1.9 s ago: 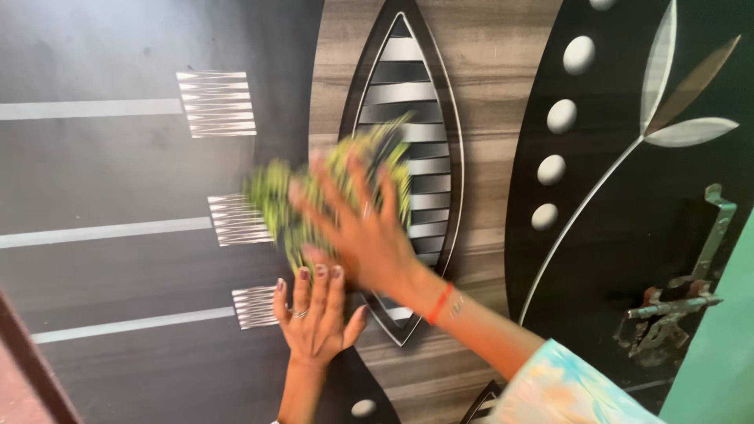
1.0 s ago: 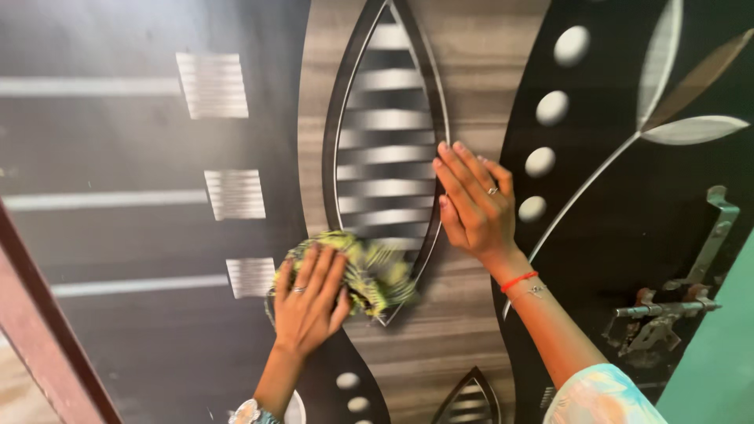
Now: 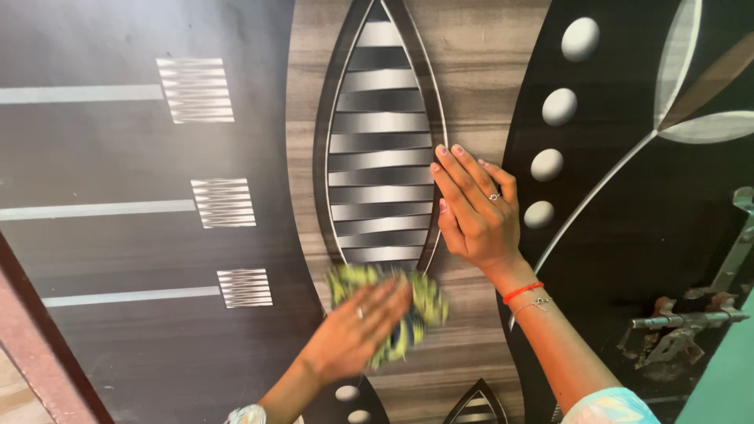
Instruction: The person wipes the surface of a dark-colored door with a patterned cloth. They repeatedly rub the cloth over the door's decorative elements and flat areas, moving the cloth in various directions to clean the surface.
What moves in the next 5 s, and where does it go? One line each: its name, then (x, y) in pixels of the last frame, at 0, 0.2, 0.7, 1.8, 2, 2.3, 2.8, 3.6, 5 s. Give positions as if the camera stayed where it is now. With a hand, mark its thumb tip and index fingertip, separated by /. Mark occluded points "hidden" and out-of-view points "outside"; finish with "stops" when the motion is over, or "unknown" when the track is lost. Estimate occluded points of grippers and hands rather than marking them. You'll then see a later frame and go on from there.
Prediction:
green and black patterned cloth: (386, 309) (377, 249) (412, 304) (223, 201) (329, 345) (14, 120) (115, 249) (87, 387) (294, 329)
left hand: (378, 329)/(406, 288) (363, 283)/(381, 226) (392, 330)/(444, 295) (267, 258)/(248, 210) (317, 365)/(354, 340) (136, 174)/(71, 128) (209, 312)/(215, 288) (238, 355)/(230, 323) (270, 349)/(316, 326)
right hand: (448, 196)/(434, 163) (444, 200)/(435, 163) (473, 188)/(495, 148) (436, 200)/(425, 161) (434, 199)/(422, 161) (434, 199)/(422, 163) (433, 196)/(421, 162) (436, 197)/(422, 164) (439, 199)/(425, 165)

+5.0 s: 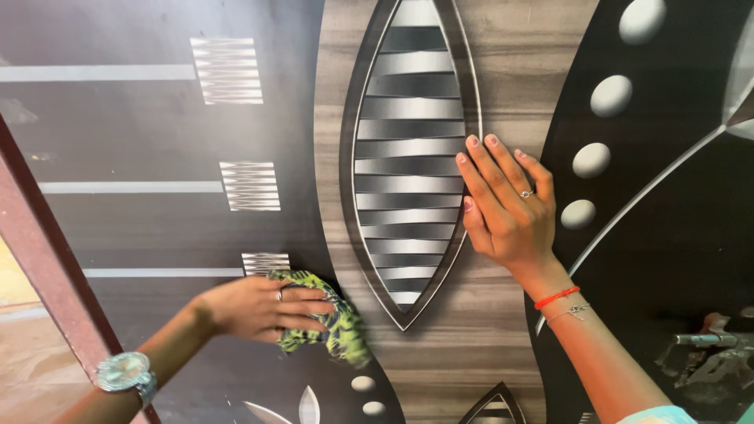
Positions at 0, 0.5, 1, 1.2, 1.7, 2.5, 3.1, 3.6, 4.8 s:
green and black patterned cloth: (316, 314) (413, 210) (409, 159) (368, 118) (471, 121) (379, 164) (356, 102) (424, 59) (513, 193)
left hand: (292, 332)/(338, 314) (406, 255)/(437, 210) (391, 241)/(390, 188) (345, 212)/(335, 173) (347, 203)/(338, 155) (326, 192)/(300, 142) (315, 192)/(292, 143) (325, 196)/(304, 145) (372, 203)/(367, 156)
right hand: (473, 192)/(460, 155) (478, 211)/(479, 172) (379, 185)/(397, 120) (341, 147)/(344, 84) (425, 158)/(425, 98) (370, 215)/(348, 196) (336, 167)/(316, 128) (420, 106)/(400, 64) (482, 239)/(464, 205)

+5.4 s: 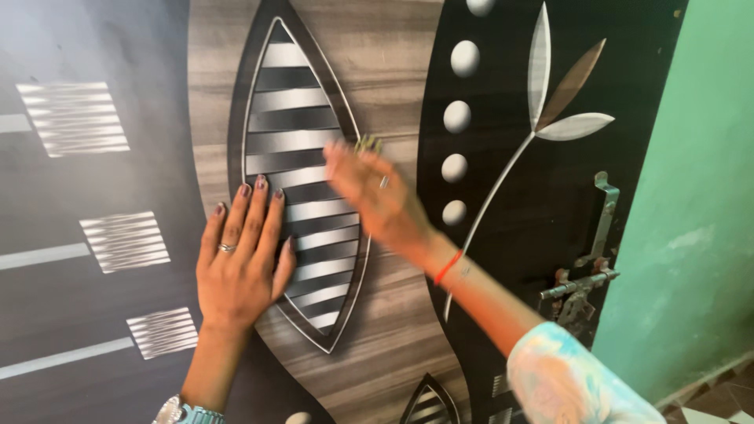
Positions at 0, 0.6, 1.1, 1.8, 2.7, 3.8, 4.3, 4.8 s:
green and black patterned cloth: (365, 153) (275, 255) (235, 252) (333, 241) (505, 157) (526, 134) (467, 192) (597, 224)
left hand: (286, 235)/(276, 191) (207, 241)/(153, 197) (225, 260)/(192, 211) (273, 246)/(241, 200) (289, 237)/(258, 198) (313, 240)/(277, 205) unknown
right hand: (356, 175)/(334, 154) (283, 277)/(252, 264) (253, 296)/(238, 282) (343, 277)/(307, 264) (477, 178)/(496, 142) (494, 143)/(525, 106) (440, 202)/(477, 170) (600, 211)/(618, 215)

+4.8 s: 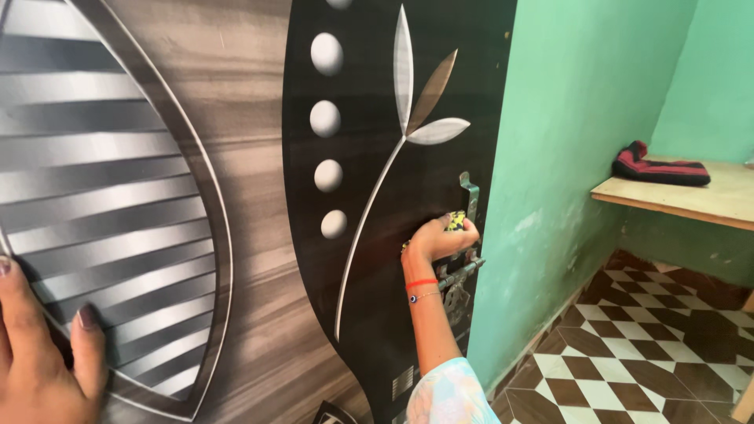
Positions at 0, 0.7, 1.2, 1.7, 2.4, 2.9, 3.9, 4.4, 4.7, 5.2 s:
green and black patterned cloth: (448, 227) (288, 153) (356, 154) (109, 370) (86, 284) (103, 401) outside (3, 368) outside outside
left hand: (83, 311)/(8, 281) (54, 321)/outside (15, 332)/outside outside outside outside (76, 420)/(67, 375) (79, 403)/(54, 333) (73, 397)/(25, 324) outside
right hand: (449, 215)/(463, 217) (232, 211)/(272, 152) (303, 196)/(332, 143) (140, 380)/(71, 381) (103, 261)/(86, 229) outside outside (28, 262)/(18, 221) (117, 260)/(94, 221) (158, 233)/(153, 206)

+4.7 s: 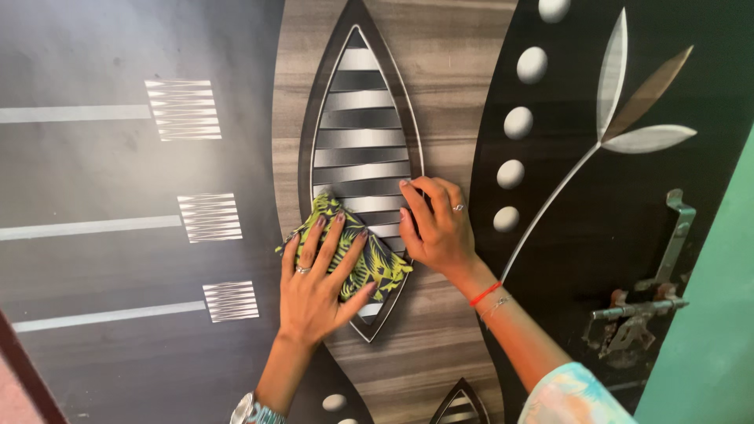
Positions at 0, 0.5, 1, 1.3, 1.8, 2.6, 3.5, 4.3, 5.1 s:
green and black patterned cloth: (344, 253) (310, 228) (351, 291) (275, 179) (312, 272) (256, 161) (360, 265) (354, 241) (348, 203)
left hand: (374, 280)/(362, 232) (336, 237)/(314, 199) (363, 306)/(360, 268) (310, 197)/(262, 163) (326, 298)/(336, 253) (300, 203)/(281, 152) (355, 298)/(384, 258) (365, 271)/(379, 224) (365, 241)/(356, 180)
right hand: (405, 208)/(402, 181) (426, 196)/(428, 177) (433, 197)/(432, 163) (437, 195)/(432, 162) (439, 195)/(432, 162) (430, 196)/(423, 165) (419, 195)/(413, 169) (415, 201)/(408, 173) (367, 248)/(365, 236)

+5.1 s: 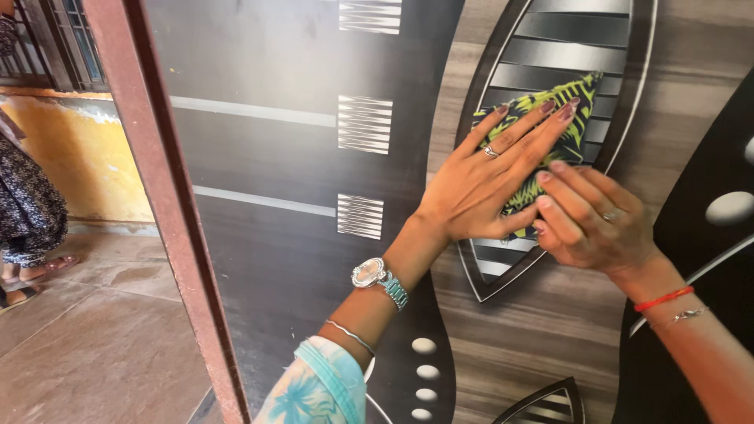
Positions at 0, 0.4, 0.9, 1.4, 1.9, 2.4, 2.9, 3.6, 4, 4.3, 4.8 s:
green and black patterned cloth: (536, 147) (538, 149) (485, 120) (588, 134) (593, 194) (493, 265) (544, 195) (501, 247) (627, 69) (490, 247) (516, 133)
left hand: (543, 202)/(560, 116) (521, 192)/(534, 123) (481, 166)/(481, 106) (487, 154)/(481, 94) (487, 150)/(476, 91) (488, 151)/(477, 93) (491, 154)/(480, 96) (495, 154)/(482, 95) (498, 156)/(487, 97) (508, 160)/(490, 99) (545, 199)/(553, 133)
right hand: (540, 211)/(545, 195) (516, 220)/(524, 173) (452, 191)/(465, 140) (527, 159)/(588, 99) (519, 234)/(568, 181) (477, 291)/(478, 263) (483, 236)/(500, 189) (470, 283)/(466, 241) (543, 145)/(583, 90) (470, 274)/(464, 236) (502, 203)/(507, 147)

